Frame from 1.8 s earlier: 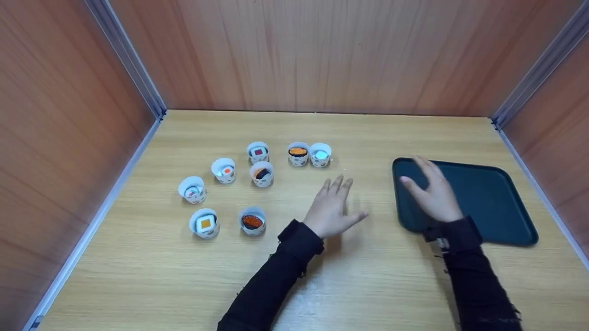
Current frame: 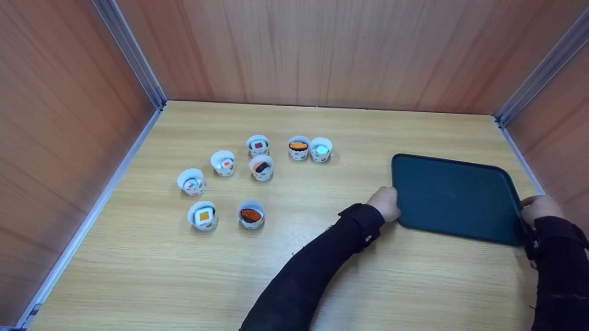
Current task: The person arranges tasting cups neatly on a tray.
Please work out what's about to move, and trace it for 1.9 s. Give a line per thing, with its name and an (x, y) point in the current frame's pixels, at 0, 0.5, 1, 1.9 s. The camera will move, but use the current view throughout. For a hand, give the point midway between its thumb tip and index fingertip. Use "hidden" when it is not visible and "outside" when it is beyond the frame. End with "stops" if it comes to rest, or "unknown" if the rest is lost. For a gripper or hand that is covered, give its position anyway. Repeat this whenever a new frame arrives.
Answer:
dark green tray: (456, 198) (456, 199) (440, 201) (401, 202)
left hand: (392, 206) (388, 202) (371, 199) (333, 196)

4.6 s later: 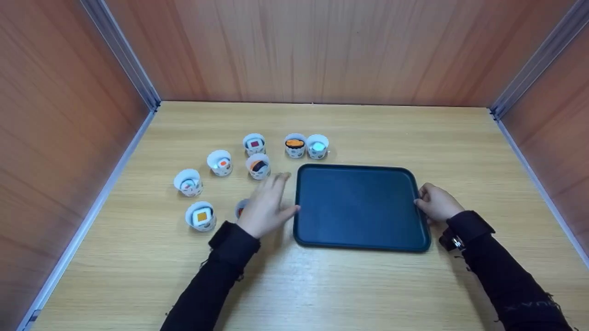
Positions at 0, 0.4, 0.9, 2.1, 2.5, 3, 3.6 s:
paper cup with red roe sushi: (243, 210) (243, 210) (251, 213) (301, 177) (315, 173) stops
left hand: (289, 190) (258, 190) (253, 208) (299, 177) (313, 171) stops

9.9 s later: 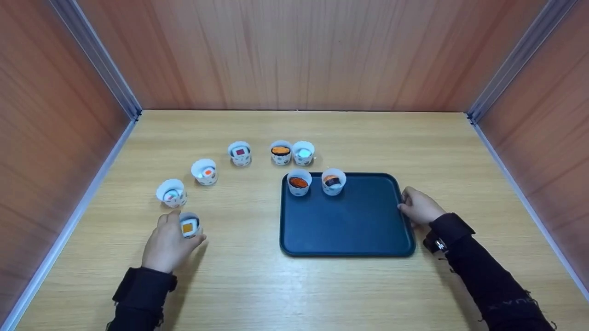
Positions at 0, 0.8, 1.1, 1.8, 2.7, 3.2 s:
paper cup with yellow-centered square sushi: (188, 226) (237, 217) (295, 208) (369, 189) (368, 182) (369, 183)
left hand: (186, 224) (238, 214) (296, 206) (365, 188) (367, 177) (370, 178)

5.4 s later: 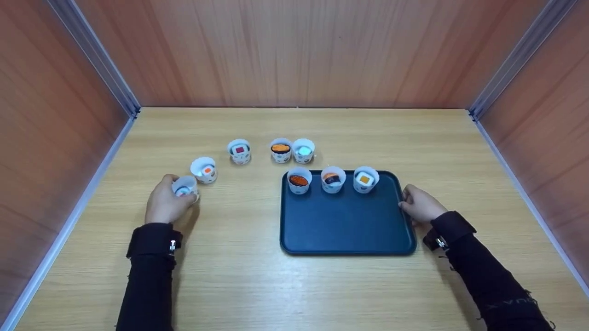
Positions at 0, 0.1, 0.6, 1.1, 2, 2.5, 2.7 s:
paper cup with pink and white sushi: (185, 189) (194, 186) (285, 183) (321, 192) (324, 192) (330, 191) (338, 188)
left hand: (184, 187) (193, 184) (283, 183) (318, 189) (322, 191) (327, 189) (324, 185)
right hand: (398, 203) (398, 203) (398, 203) (398, 200) (325, 190) (321, 191) (326, 190)

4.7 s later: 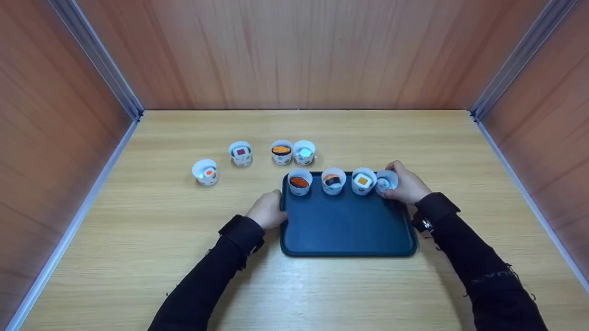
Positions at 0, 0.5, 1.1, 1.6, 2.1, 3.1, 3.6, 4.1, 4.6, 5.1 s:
paper cup with orange-dotted white sushi: (205, 172) (205, 172) (205, 172) (205, 172) (207, 172) (210, 173) (234, 176) (291, 204) (301, 216) (301, 217)
left hand: (279, 208) (280, 208) (279, 208) (278, 206) (230, 162) (207, 170) (232, 174) (289, 202) (301, 215) (291, 186)
right hand: (380, 183) (383, 176) (400, 192) (397, 207) stops

